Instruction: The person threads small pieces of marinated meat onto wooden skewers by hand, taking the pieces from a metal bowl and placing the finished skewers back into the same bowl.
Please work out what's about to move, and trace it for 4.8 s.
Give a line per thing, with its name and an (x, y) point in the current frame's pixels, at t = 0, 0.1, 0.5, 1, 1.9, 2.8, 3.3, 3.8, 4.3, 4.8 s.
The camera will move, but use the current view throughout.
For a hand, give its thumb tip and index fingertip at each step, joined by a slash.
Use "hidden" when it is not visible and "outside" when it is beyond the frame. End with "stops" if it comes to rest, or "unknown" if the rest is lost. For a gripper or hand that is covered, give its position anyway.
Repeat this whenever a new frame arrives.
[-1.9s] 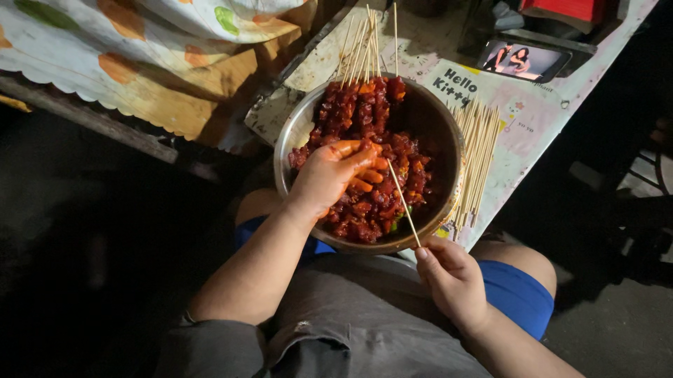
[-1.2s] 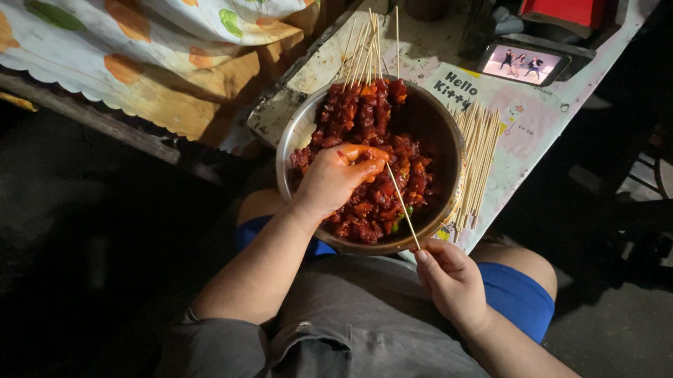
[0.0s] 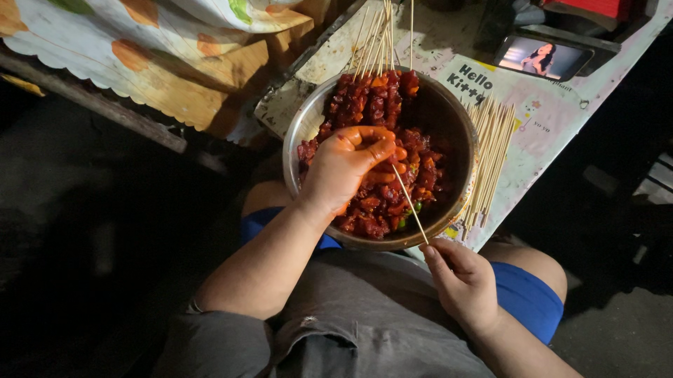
wooden skewer: (411, 205) (411, 205) (409, 206) (411, 205) (408, 207) (415, 191) (419, 187) (417, 191) (413, 194) (396, 201)
marinated meat piece: (391, 154) (392, 157) (393, 170) (396, 175) (403, 190) (419, 200) (423, 198) (421, 201) (417, 205) (404, 214)
marinated meat piece: hidden hidden hidden hidden hidden hidden hidden (363, 161) (367, 155) (364, 145)
left hand: (387, 141)/(393, 137) (392, 147)/(398, 144) (392, 157)/(396, 157) (387, 154)/(396, 156) (403, 179)/(407, 176) (399, 169)/(402, 147) (371, 203)/(368, 196) (372, 163)/(384, 152) (373, 163)/(379, 151) (360, 135)/(373, 131)

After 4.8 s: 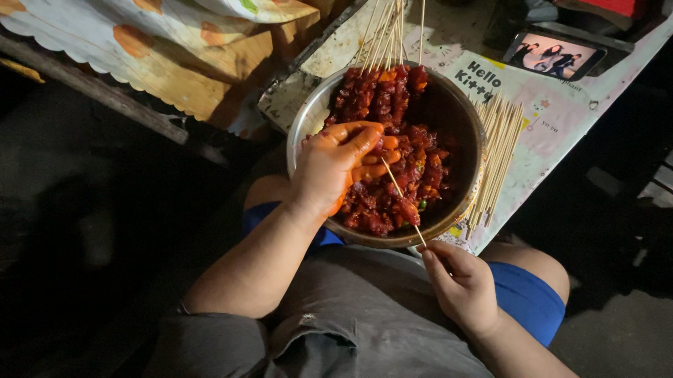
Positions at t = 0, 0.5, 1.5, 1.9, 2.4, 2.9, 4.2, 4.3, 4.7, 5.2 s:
wooden skewer: (403, 198) (409, 198) (405, 200) (404, 200) (403, 204) (412, 204) (444, 184) (444, 186) (435, 187) (413, 196)
marinated meat piece: (410, 212) (416, 213) (411, 215) (411, 215) (410, 220) (418, 221) (447, 202) (448, 203) (439, 203) (420, 212)
marinated meat piece: (372, 141) (382, 147) (393, 165) (386, 159) (396, 175) (417, 199) (443, 177) (444, 179) (434, 179) (411, 190)
marinated meat piece: hidden hidden hidden hidden hidden hidden hidden hidden (375, 155) (374, 141)
left hand: (369, 130)/(382, 127) (374, 142)/(388, 140) (390, 155)/(404, 151) (374, 140)/(387, 141) (395, 164)/(402, 162) (414, 188)/(425, 187) (412, 190)/(390, 174) (404, 189)/(390, 180) (371, 142)/(388, 138) (366, 134)/(382, 128)
right hand: (427, 257)/(424, 249) (428, 254)/(424, 245) (428, 257)/(426, 248) (428, 257)/(422, 250) (429, 258)/(423, 251) (431, 258)/(428, 251) (455, 248)/(448, 240) (455, 248)/(448, 241) (448, 247)/(442, 240) (433, 257)/(428, 246)

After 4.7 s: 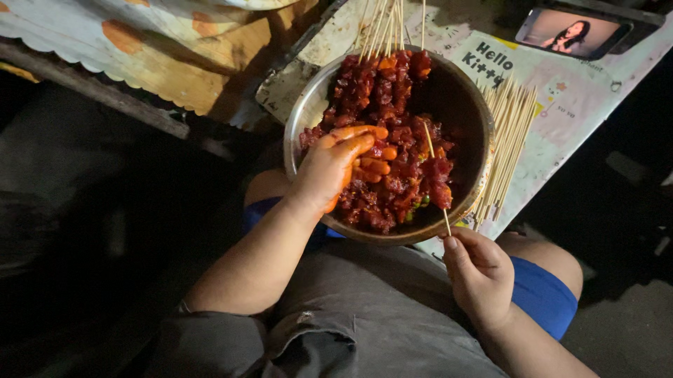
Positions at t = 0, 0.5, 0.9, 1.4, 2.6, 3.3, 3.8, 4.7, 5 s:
wooden skewer: (437, 180) (415, 190) (402, 195) (406, 197) (403, 196) (398, 195) (401, 196) (410, 195) (414, 197)
marinated meat piece: (442, 196) (422, 206) (412, 210) (416, 211) (414, 214) (409, 212) (410, 213) (418, 211) (419, 213)
marinated meat piece: (436, 171) (413, 183) (401, 190) (405, 190) (402, 192) (397, 191) (400, 192) (408, 189) (411, 192)
marinated meat piece: (373, 148) (371, 134) (368, 134) (381, 145) (372, 143) (362, 137) (374, 149) (392, 154) (403, 156)
left hand: (368, 135)/(386, 130) (363, 127)/(380, 120) (367, 124)/(379, 120) (384, 140)/(394, 133) (368, 139)/(380, 128) (357, 123)/(369, 117) (371, 138)/(377, 135) (384, 142)/(404, 139) (391, 150)/(413, 151)
right hand: (451, 242)/(445, 234) (436, 252)/(430, 241) (429, 253)/(423, 245) (432, 250)/(426, 242) (433, 254)/(428, 247) (428, 253)/(423, 242) (427, 253)/(421, 243) (433, 254)/(426, 245) (432, 254)/(427, 244)

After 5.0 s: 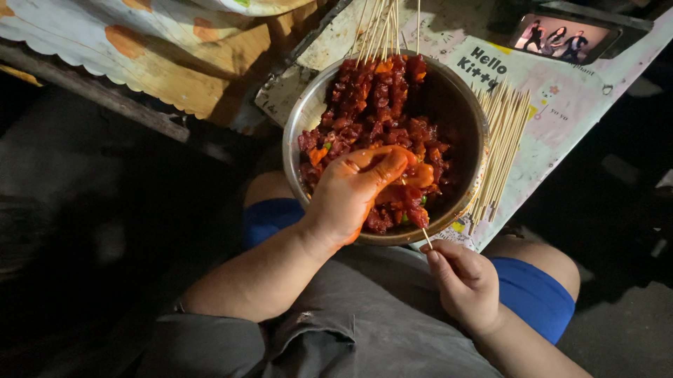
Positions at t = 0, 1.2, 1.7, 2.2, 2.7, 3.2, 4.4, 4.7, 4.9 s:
wooden skewer: (414, 202) (424, 186) (420, 190) (410, 196) (413, 184) (437, 177) (438, 182) (399, 196) (399, 196)
marinated meat piece: (420, 217) (431, 206) (428, 211) (419, 219) (424, 213) (445, 205) (446, 210) (418, 227) (418, 227)
marinated meat piece: (411, 196) hidden hidden (410, 196) (417, 192) (438, 184) (440, 188) (407, 208) (408, 208)
marinated meat piece: (404, 162) (410, 138) (401, 142) (396, 151) (410, 169) (432, 162) (434, 166) (395, 191) (395, 191)
marinated meat piece: hidden hidden hidden hidden hidden hidden (377, 135) (356, 121) (354, 123)
left hand: (392, 156)/(414, 157) (434, 184)/(450, 200) (411, 161)/(430, 162) (388, 141)/(408, 139) (410, 160)/(432, 157) (401, 185)/(399, 177) (367, 144)/(384, 139) (355, 123)/(364, 117) (353, 124)/(363, 118)
right hand: (433, 258)/(428, 249) (444, 252)/(438, 248) (440, 253)/(433, 249) (436, 257)/(427, 252) (438, 252)/(430, 250) (460, 244)/(449, 239) (459, 251)/(449, 246) (437, 265)/(429, 261) (437, 264)/(428, 259)

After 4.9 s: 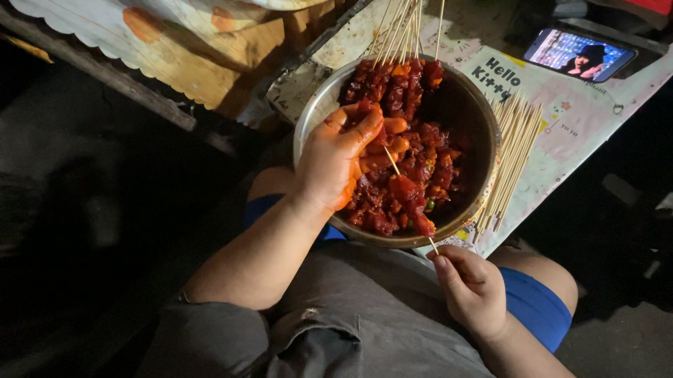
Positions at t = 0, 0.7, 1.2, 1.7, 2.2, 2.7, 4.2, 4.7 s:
wooden skewer: (406, 193) (413, 195) (415, 195) (413, 194) (420, 195) (440, 188) (423, 179) (375, 64)
marinated meat piece: (424, 225) (427, 225) (429, 225) (428, 226) (432, 224) (446, 216) hidden hidden
marinated meat piece: (403, 188) (410, 190) (412, 189) (410, 189) (417, 188) (432, 177) hidden hidden
marinated meat piece: (369, 116) (389, 137) (400, 147) (397, 159) (413, 159) (420, 147) hidden hidden
left hand: (369, 116)/(378, 111) (398, 138)/(408, 133) (414, 156)/(424, 159) (390, 136)/(401, 139) (406, 159)/(414, 146) (454, 193)/(462, 177) (399, 154)/(411, 146) (367, 100)/(357, 74)
right hand: (440, 262)/(432, 257) (441, 261)/(436, 254) (440, 261)/(436, 254) (441, 262)/(435, 256) (444, 263)/(438, 256) (459, 256)/(449, 251) (468, 250)/(436, 245) (488, 252)/(466, 245)

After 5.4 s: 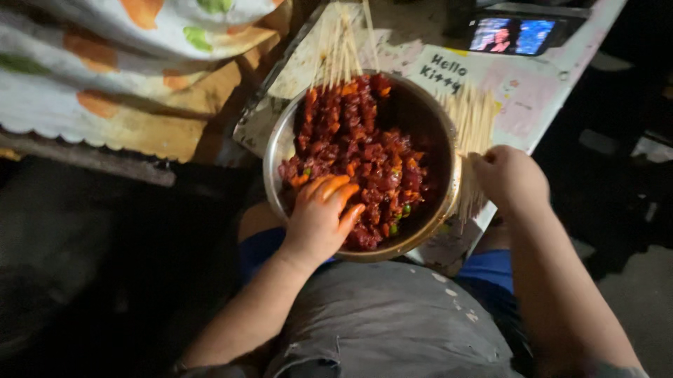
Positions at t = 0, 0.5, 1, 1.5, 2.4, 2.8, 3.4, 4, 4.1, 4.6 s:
wooden skewer: hidden hidden hidden hidden hidden (483, 178) (449, 195) (409, 197) (413, 196) (400, 201)
marinated meat piece: hidden hidden hidden hidden hidden (332, 177) (341, 169) (345, 178) (345, 179) (330, 174)
left hand: (361, 207)/(354, 187) (360, 207)/(356, 189) (360, 207)/(356, 190) (361, 208)/(356, 191) (359, 207)/(353, 191) (343, 180)/(341, 167) (352, 174)/(345, 171) (347, 183)/(355, 176) (348, 183)/(354, 179) (335, 176)/(339, 162)
right hand: (472, 160)/(487, 171) (463, 158)/(474, 168) (461, 158)/(470, 171) (459, 158)/(466, 163) (463, 156)/(467, 164) (488, 167)/(484, 171) (462, 257)/(447, 255) (433, 250)/(419, 246) (435, 250)/(420, 245) (426, 252)/(417, 241)

